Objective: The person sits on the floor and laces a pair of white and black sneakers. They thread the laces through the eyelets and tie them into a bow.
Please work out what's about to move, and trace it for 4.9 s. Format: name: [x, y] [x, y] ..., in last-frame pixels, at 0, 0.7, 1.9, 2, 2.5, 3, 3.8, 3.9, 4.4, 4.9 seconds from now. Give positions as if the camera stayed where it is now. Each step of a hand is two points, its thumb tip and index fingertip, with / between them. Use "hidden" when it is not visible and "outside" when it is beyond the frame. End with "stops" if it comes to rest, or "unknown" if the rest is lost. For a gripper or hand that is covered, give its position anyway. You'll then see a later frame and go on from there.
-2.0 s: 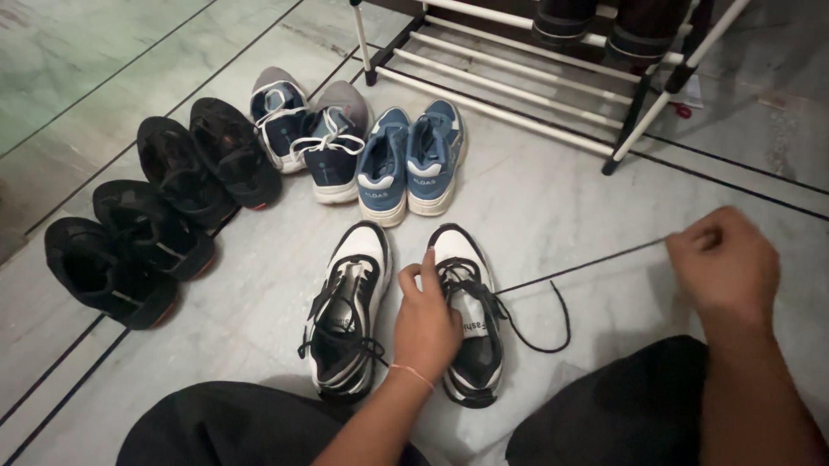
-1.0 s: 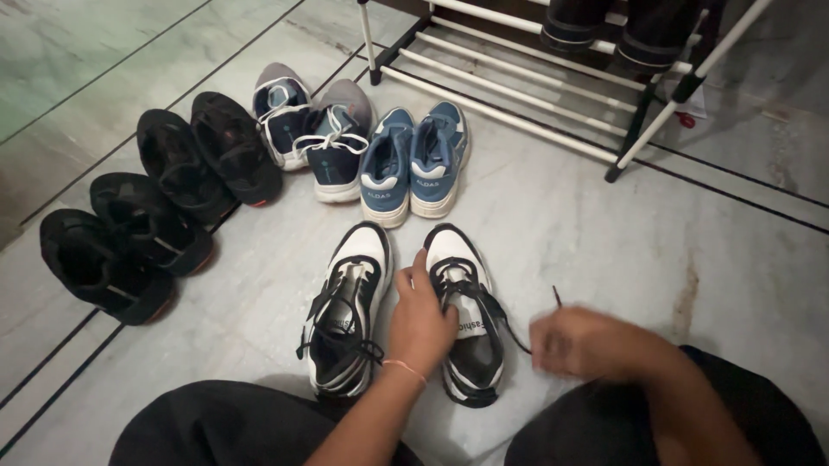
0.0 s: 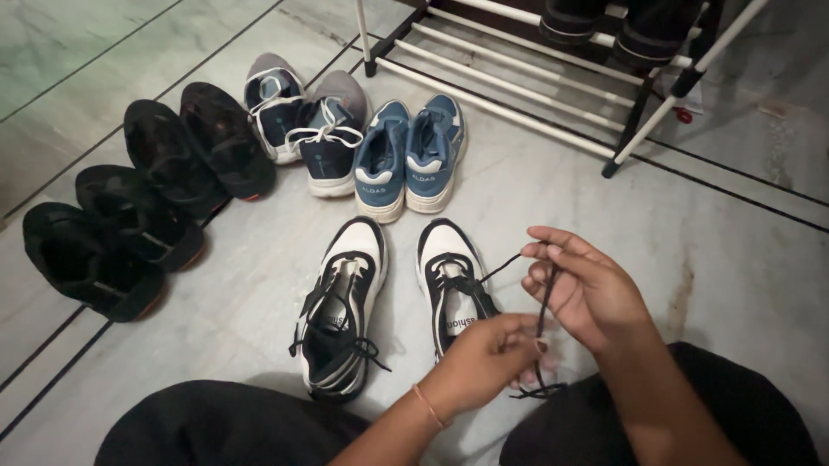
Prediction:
white and black sneaker: [455, 300] [455, 300] [461, 309] [462, 310] [462, 310] [462, 308] [461, 316] [464, 316] [468, 321] [465, 325]
black shoelace: [538, 304] [468, 291] [452, 289] [451, 290] [453, 288] [452, 285] [433, 284] [419, 288] [456, 293] [455, 292]
left hand: [535, 346]/[547, 327] [450, 289]/[444, 292] [439, 305]/[437, 300] [443, 304]/[443, 301] [448, 304]/[447, 295] [438, 302]/[445, 294] [270, 252]/[276, 249] [226, 248]/[226, 248] [422, 305]/[425, 304] [429, 311]/[426, 308]
right hand: [557, 251]/[536, 235] [502, 282]/[497, 255] [464, 303]/[465, 295] [462, 306]/[463, 298] [460, 306]/[460, 300] [459, 300]/[459, 295] [479, 305]/[500, 252] [480, 306]/[501, 256] [484, 304]/[495, 262] [472, 306]/[502, 308]

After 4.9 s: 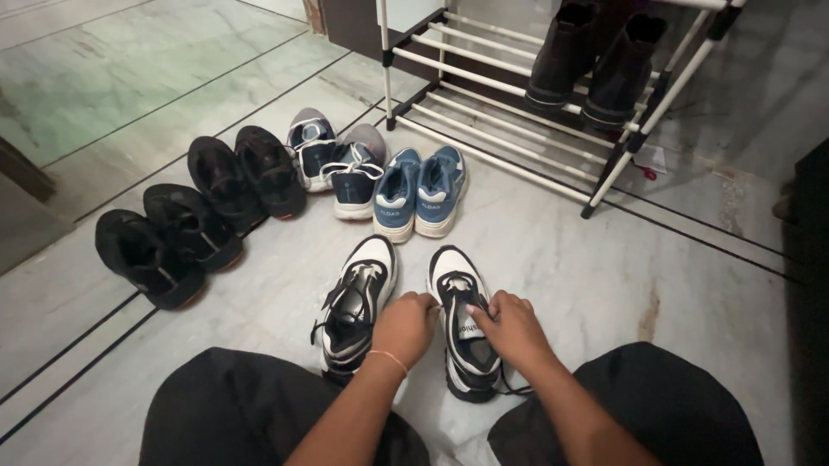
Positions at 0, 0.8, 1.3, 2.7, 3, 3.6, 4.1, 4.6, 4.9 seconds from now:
black shoelace: [457, 298] [484, 297] [473, 292] [460, 299] [468, 300] [464, 286] [459, 293] [469, 297] [464, 291]
left hand: [436, 310]/[433, 309] [473, 314]/[469, 305] [477, 299]/[474, 291] [425, 308]/[418, 298] [453, 304]/[464, 300] [449, 295]/[447, 297] [457, 302]/[453, 300] [455, 299]/[451, 297] [401, 294]/[393, 293]
right hand: [471, 312]/[497, 316] [517, 281]/[498, 294] [493, 312]/[475, 288] [509, 278]/[503, 282] [499, 293]/[487, 295] [493, 280]/[495, 258] [467, 311]/[465, 298] [492, 296]/[488, 285] [544, 282]/[540, 276]

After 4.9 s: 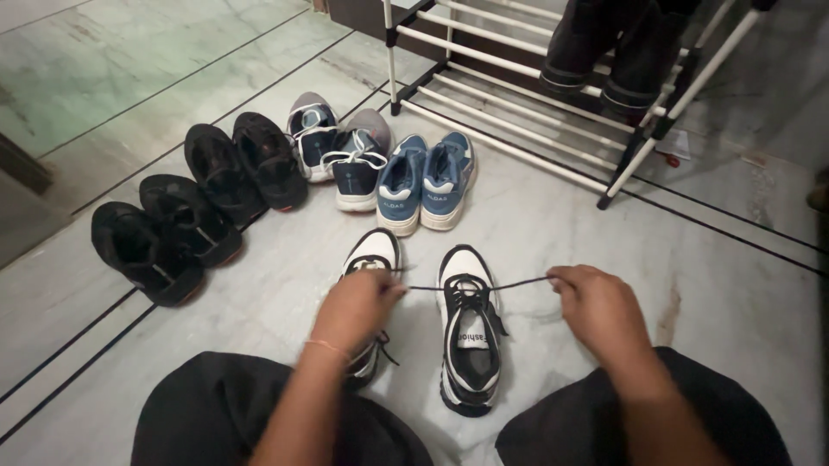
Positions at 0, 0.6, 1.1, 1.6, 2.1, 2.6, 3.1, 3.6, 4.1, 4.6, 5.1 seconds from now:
left hand: [404, 293]/[396, 291] [422, 298]/[423, 271] [436, 303]/[435, 302] [440, 304]/[442, 314] [474, 298]/[474, 292] [472, 299]/[470, 289] [463, 295]/[464, 272] [445, 299]/[452, 290] [455, 310]/[458, 283] [454, 302]/[462, 280] [437, 286]/[439, 301]
right hand: [557, 281]/[552, 274] [499, 320]/[497, 300] [501, 317]/[497, 302] [510, 308]/[503, 315] [493, 288]/[482, 287] [484, 294]/[476, 284] [476, 295]/[466, 290] [486, 284]/[483, 284] [485, 285]/[483, 287] [493, 284]/[491, 285] [507, 289]/[497, 283]

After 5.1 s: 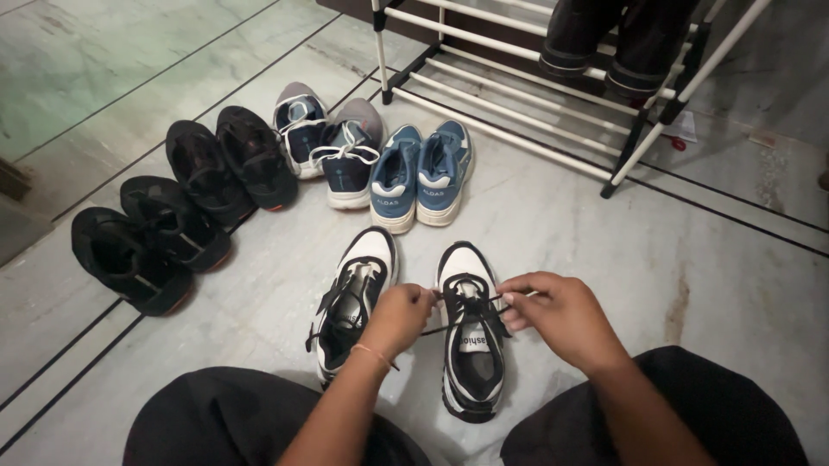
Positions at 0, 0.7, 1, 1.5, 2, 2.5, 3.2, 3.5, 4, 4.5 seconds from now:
white and black sneaker: [470, 330] [470, 330] [470, 330] [470, 330] [470, 330] [470, 330] [470, 330] [470, 330] [474, 332] [550, 250]
black shoelace: [471, 306] [481, 309] [473, 306] [463, 308] [474, 301] [466, 298] [468, 306] [470, 308] [554, 209] [554, 209]
left hand: [434, 291]/[437, 306] [474, 324]/[484, 320] [464, 307]/[471, 307] [457, 306]/[455, 310] [462, 298]/[465, 292] [457, 289]/[461, 294] [422, 284]/[418, 289] [420, 289]/[413, 294] [355, 275]/[350, 257] [342, 312]/[337, 296]
right hand: [509, 295]/[498, 289] [496, 298]/[483, 292] [491, 311]/[479, 255] [486, 310]/[460, 294] [480, 297]/[475, 301] [467, 307]/[478, 298] [519, 307]/[524, 322] [519, 313]/[523, 330] [496, 354]/[500, 327] [587, 272]/[588, 247]

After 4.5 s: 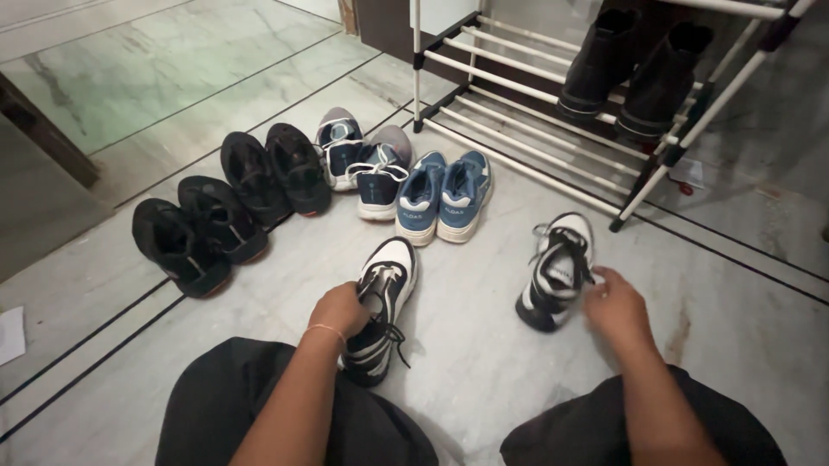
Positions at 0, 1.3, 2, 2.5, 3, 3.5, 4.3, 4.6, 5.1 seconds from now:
white and black sneaker: [557, 272] [554, 255] stops
white and black sneaker: [377, 311] [452, 338] [446, 327] [446, 327] [446, 327] [446, 327] [446, 327] [445, 327] [457, 346]
black shoelace: [392, 338] [495, 311] [506, 328] [505, 256] [566, 310] [536, 305] [571, 309] [570, 307] [569, 314]
left hand: [364, 309]/[360, 295] [459, 313]/[466, 316] [492, 324]/[494, 292] [358, 239]/[368, 236] [469, 296]/[472, 287] [449, 300]/[437, 305] [472, 308]/[471, 274] [465, 304]/[456, 273] [447, 317]/[442, 315]
right hand: [589, 293]/[592, 271] [538, 297]/[530, 288] [519, 307]/[511, 299] [658, 295]/[657, 285] [497, 319]/[488, 285] [583, 305]/[588, 303] [484, 314]/[479, 278] [486, 304]/[484, 296] [481, 305]/[482, 302]

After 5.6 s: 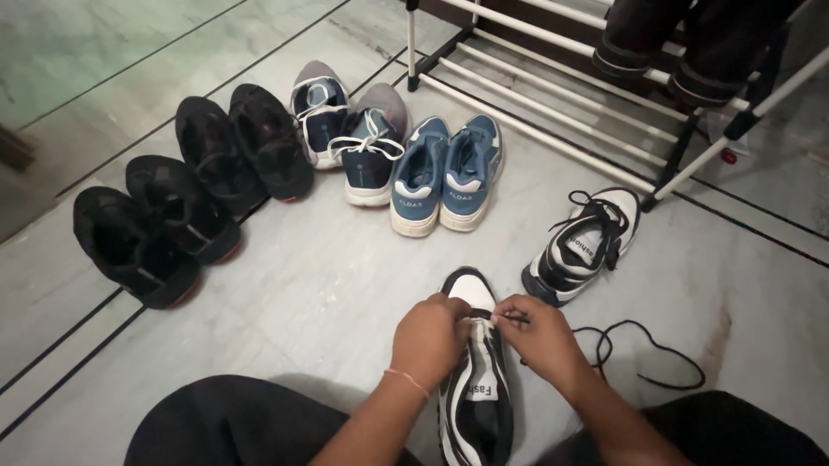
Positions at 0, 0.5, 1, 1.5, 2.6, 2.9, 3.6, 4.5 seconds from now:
black shoelace: [605, 334] [605, 335] [605, 336] [603, 332] [506, 317] [456, 318] [471, 388] [430, 174]
left hand: [467, 324]/[466, 317] [469, 316]/[467, 314] [470, 318]/[468, 312] [449, 303]/[446, 304] [395, 298]/[395, 301] [281, 220]/[264, 220] outside unknown
right hand: [498, 323]/[496, 319] [491, 320]/[492, 315] [485, 315]/[488, 311] [483, 316]/[482, 310] [524, 323]/[522, 314] [582, 324]/[576, 313] [752, 147]/[685, 150] outside

